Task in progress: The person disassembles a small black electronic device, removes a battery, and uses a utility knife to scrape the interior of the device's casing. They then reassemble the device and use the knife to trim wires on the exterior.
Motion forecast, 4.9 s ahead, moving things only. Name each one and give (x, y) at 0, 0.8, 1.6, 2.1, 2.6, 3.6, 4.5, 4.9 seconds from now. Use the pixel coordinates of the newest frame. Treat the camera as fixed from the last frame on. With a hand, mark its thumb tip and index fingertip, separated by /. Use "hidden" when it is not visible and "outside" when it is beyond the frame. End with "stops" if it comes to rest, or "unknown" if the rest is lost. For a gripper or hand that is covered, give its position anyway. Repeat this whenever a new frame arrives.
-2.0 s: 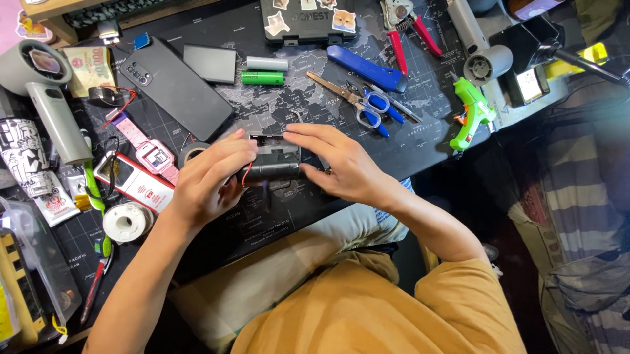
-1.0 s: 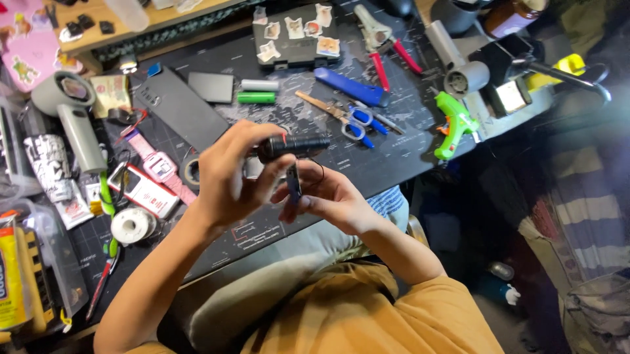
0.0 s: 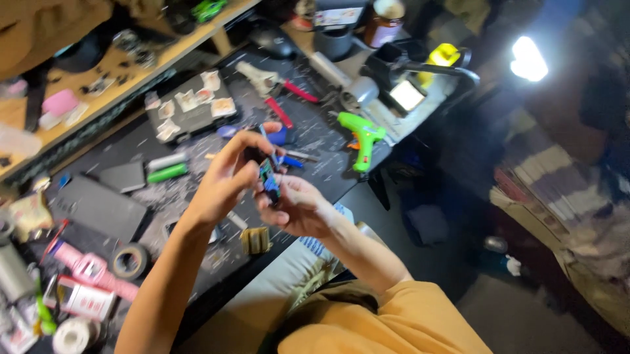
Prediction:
black battery pack: (258, 157) (276, 139) (198, 134) (172, 160) (188, 194) (198, 256) (205, 269) (203, 272)
small green circuit board: (270, 184) (296, 180) (252, 148) (227, 157) (212, 164) hidden (191, 228) (191, 228)
open black device casing: (210, 203) (210, 203) (210, 203) (210, 203) (210, 203) (227, 193) (222, 189) (214, 190)
left hand: (246, 152)/(259, 141) (296, 183)/(298, 161) (227, 127)/(215, 128) (214, 153)/(195, 156) (206, 207)/(162, 171) (218, 268)/(183, 239) (235, 274)/(169, 259) (235, 271)/(177, 260)
right hand: (283, 185)/(259, 186) (301, 182)/(274, 185) (272, 171)/(258, 164) (250, 150)/(246, 172) (238, 156)/(252, 180) (248, 210)/(221, 191) (248, 200)/(214, 187) (246, 205)/(209, 173)

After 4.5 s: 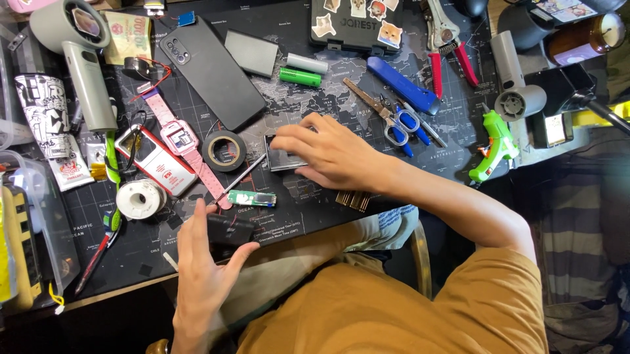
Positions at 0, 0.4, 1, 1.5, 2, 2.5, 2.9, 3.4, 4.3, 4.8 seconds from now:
black battery pack: (231, 229) (228, 232) (231, 216) stops
open black device casing: (286, 154) (292, 164) (319, 171) (317, 160) (317, 164) (315, 162) (319, 159) (321, 154) (324, 159) (326, 156)
scissors with grey handles: (384, 113) (384, 113) (384, 113) (396, 104) (368, 184) (350, 172) (352, 173) (348, 171) (353, 179) (354, 174)
left hand: (254, 243)/(199, 202) (258, 242)/(206, 206) (321, 190)/(287, 159) (313, 197)/(288, 149) (320, 196)/(291, 151) (323, 198)/(294, 153) (330, 194)/(299, 149) (338, 180)/(298, 146) (333, 190)/(301, 148) (334, 179)/(301, 141)
right hand: (298, 172)/(275, 145) (300, 183)/(290, 137) (360, 145)/(358, 113) (403, 127)/(395, 106) (384, 206)/(355, 186) (363, 188)/(346, 184) (367, 188)/(343, 179) (365, 188)/(340, 176) (368, 189)/(349, 183) (364, 180)/(344, 172)

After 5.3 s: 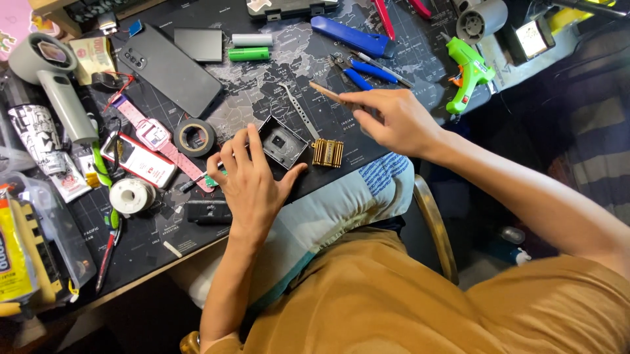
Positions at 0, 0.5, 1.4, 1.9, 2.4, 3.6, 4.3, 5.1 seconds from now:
open black device casing: (282, 144) (286, 150) (220, 146) (218, 150) (222, 147) (216, 146) (216, 145) (180, 185)
scissors with grey handles: (345, 99) (332, 92) hidden hidden (340, 117) stops
translucent squeeze bottle: hidden hidden hidden (242, 110) (255, 146) (243, 137) (231, 134) (172, 18)
left hand: (303, 161)/(253, 128) (292, 172)/(281, 151) (269, 172)/(250, 151) (272, 191)/(230, 142) (264, 188)/(235, 137) (263, 184)/(238, 139) (263, 183)/(238, 138) (239, 193)/(209, 131)
right hand: (358, 113)/(341, 100) (330, 108)/(324, 101) unknown

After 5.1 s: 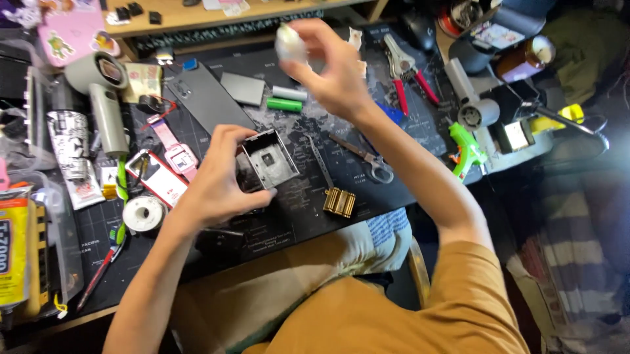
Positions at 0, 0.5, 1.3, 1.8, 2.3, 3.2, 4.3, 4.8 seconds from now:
open black device casing: (269, 159) (253, 215) (273, 201) (294, 201) (294, 201) (294, 201) (294, 201) (294, 186)
translucent squeeze bottle: (290, 45) hidden hidden outside outside outside hidden hidden
black tool case with cat stickers: (349, 55) (349, 55) (349, 55) (349, 55) (312, 58) (325, 59) (333, 62) (333, 62)
left hand: (271, 194)/(257, 137) (286, 244)/(279, 181) (289, 223)/(278, 170) (282, 214)/(277, 169) (278, 92)/(273, 58) (287, 72)/(280, 76) (287, 130)/(291, 135) (301, 222)/(277, 165)

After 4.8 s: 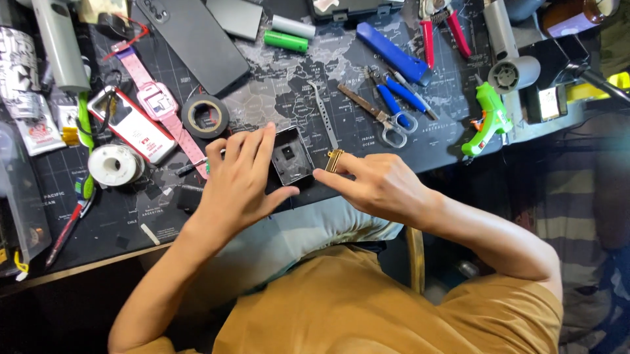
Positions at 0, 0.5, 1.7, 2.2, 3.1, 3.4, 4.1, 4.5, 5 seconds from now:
open black device casing: (290, 155) (300, 162) (304, 161) (307, 159) (316, 157) stops
left hand: (296, 193)/(271, 127) (303, 188)/(277, 142) (296, 192)/(285, 149) (304, 193)/(285, 151) (317, 185)/(287, 160) (319, 186)/(288, 156) (317, 183)/(287, 151) stops
right hand: (348, 173)/(318, 174) (353, 176)/(341, 179) (369, 171)/(327, 170) (366, 183)/(347, 175) (346, 151)/(344, 153) (341, 145)/(341, 149) (353, 154)/(349, 149) (339, 143)/(342, 149) (343, 146)/(343, 148)

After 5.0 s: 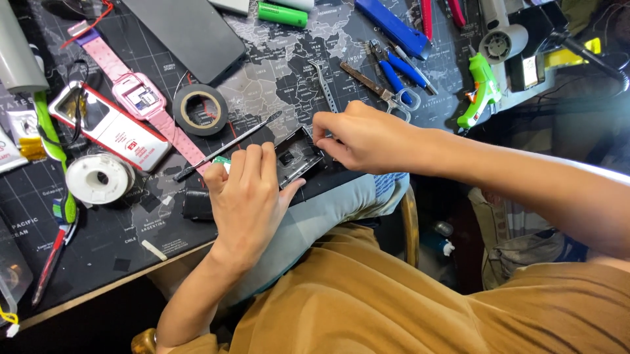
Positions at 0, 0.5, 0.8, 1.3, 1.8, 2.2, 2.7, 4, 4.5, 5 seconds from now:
open black device casing: (296, 157) (299, 157) (297, 163) (293, 174) (296, 170) (298, 169) (302, 168) (307, 164) (305, 163) (304, 159)
left hand: (299, 183)/(263, 153) (296, 181)/(270, 149) (291, 190)/(268, 151) (287, 199)/(270, 148) (273, 192)/(272, 148) (275, 188)/(274, 147) (278, 187)/(277, 147) (286, 187)/(282, 144) stops
right hand: (324, 143)/(324, 145) (319, 140)/(320, 145) (313, 146)/(311, 149) (332, 160)/(323, 163) (354, 170)/(316, 172) (346, 173)/(313, 173) (338, 176)/(312, 174) (331, 180)/(314, 169) (326, 168)/(302, 165) (335, 176)/(317, 168)

